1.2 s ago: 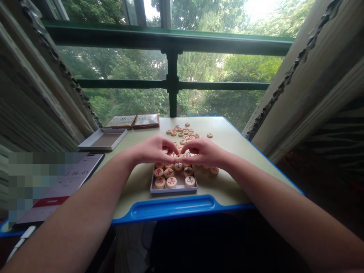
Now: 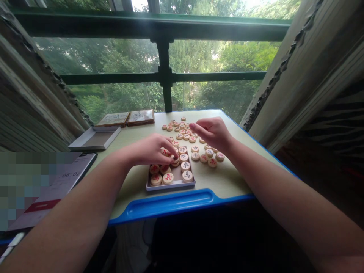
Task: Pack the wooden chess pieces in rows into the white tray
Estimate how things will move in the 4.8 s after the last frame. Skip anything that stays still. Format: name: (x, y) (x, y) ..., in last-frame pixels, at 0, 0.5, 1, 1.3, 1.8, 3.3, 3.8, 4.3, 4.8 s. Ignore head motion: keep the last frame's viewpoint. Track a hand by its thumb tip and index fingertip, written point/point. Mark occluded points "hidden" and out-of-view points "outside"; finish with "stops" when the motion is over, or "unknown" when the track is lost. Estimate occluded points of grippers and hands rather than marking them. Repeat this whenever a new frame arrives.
round wooden chess piece, dark character: hidden hidden hidden hidden hidden hidden (206, 152) (205, 150) (175, 166)
left hand: (174, 161)/(178, 159) (177, 160)/(175, 159) (173, 141)/(170, 142) (179, 143)/(175, 144) (180, 134)/(177, 130) (151, 138)/(154, 132) (152, 140)/(156, 139) (148, 138)/(152, 139) (152, 139)/(156, 141)
right hand: (188, 124)/(198, 137) (202, 112)/(203, 127) (197, 132)/(200, 136) (209, 149)/(213, 150) (205, 151)/(209, 154) (202, 150)/(203, 149) (202, 149)/(203, 146) (203, 148)/(202, 145) (173, 173)/(172, 168)

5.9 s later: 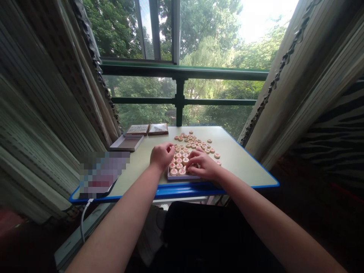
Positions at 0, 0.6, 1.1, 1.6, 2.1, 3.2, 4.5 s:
left hand: (173, 146)/(175, 148) (181, 156)/(185, 161) (188, 160)/(186, 168) (190, 159)/(186, 168) (190, 160)/(187, 168) (191, 159)/(186, 168) (179, 144)/(180, 157)
right hand: (188, 168)/(186, 170) (192, 166)/(189, 168) (189, 170)/(189, 173) (190, 172)/(189, 174) (190, 172)/(190, 174) (190, 170)/(191, 173) (191, 170)/(193, 174)

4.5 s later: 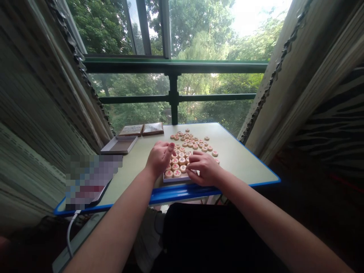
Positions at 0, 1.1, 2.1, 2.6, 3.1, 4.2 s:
left hand: (173, 144)/(176, 157) (155, 135)/(166, 145) (159, 135)/(165, 147) (159, 134)/(166, 147) (164, 136)/(166, 148) (165, 140)/(167, 148)
right hand: (187, 171)/(190, 176) (203, 150)/(203, 148) (183, 166)/(186, 162) (183, 168)/(186, 163) (183, 168)/(185, 164) (201, 141)/(199, 143)

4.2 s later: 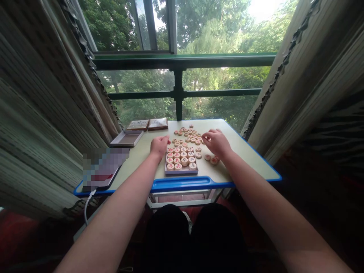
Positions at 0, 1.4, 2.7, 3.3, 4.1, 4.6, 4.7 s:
left hand: (168, 135)/(169, 142) (164, 144)/(169, 145) (165, 145)/(169, 147) (165, 141)/(170, 142) (173, 134)/(175, 140) (172, 133)/(175, 142) (169, 132)/(174, 141)
right hand: (203, 136)/(201, 138) (207, 144)/(207, 140) (200, 149)/(200, 146) (199, 150)/(197, 145) (199, 147)/(202, 148) stops

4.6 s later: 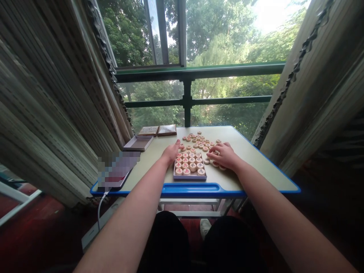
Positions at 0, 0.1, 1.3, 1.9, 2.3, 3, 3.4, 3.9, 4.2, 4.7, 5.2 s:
left hand: (180, 140)/(184, 149) (178, 139)/(183, 147) (174, 140)/(178, 149) (173, 141)/(178, 149) (177, 141)/(180, 148) (183, 142)/(177, 147) (182, 149)/(181, 146) (181, 149)/(180, 146) (181, 148)/(179, 148) (179, 145)/(177, 143) (177, 153)/(181, 147)
right hand: (207, 154)/(209, 154) (208, 154)/(210, 155) (222, 141)/(222, 152) (233, 139)/(231, 146) (227, 142)/(229, 149) (228, 139)/(230, 146) (228, 139)/(229, 147) (221, 142)/(224, 151) stops

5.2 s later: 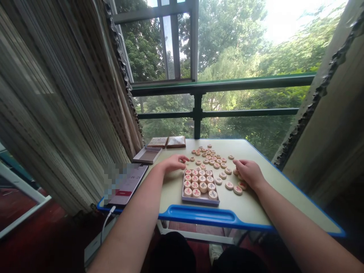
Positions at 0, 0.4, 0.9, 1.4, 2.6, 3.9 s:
small round wooden chess piece: (186, 162) (185, 159) (183, 158) (183, 158) (194, 154) (209, 169)
left hand: (185, 168)/(190, 161) (187, 163)/(186, 158) (184, 161)/(185, 156) (187, 161)/(182, 157) (197, 158)/(193, 154) (209, 175)/(209, 167)
right hand: (233, 160)/(237, 170) (234, 158)/(237, 167) (233, 158)/(235, 165) (233, 159)/(236, 166) (233, 160)/(233, 160) (212, 174)/(211, 168)

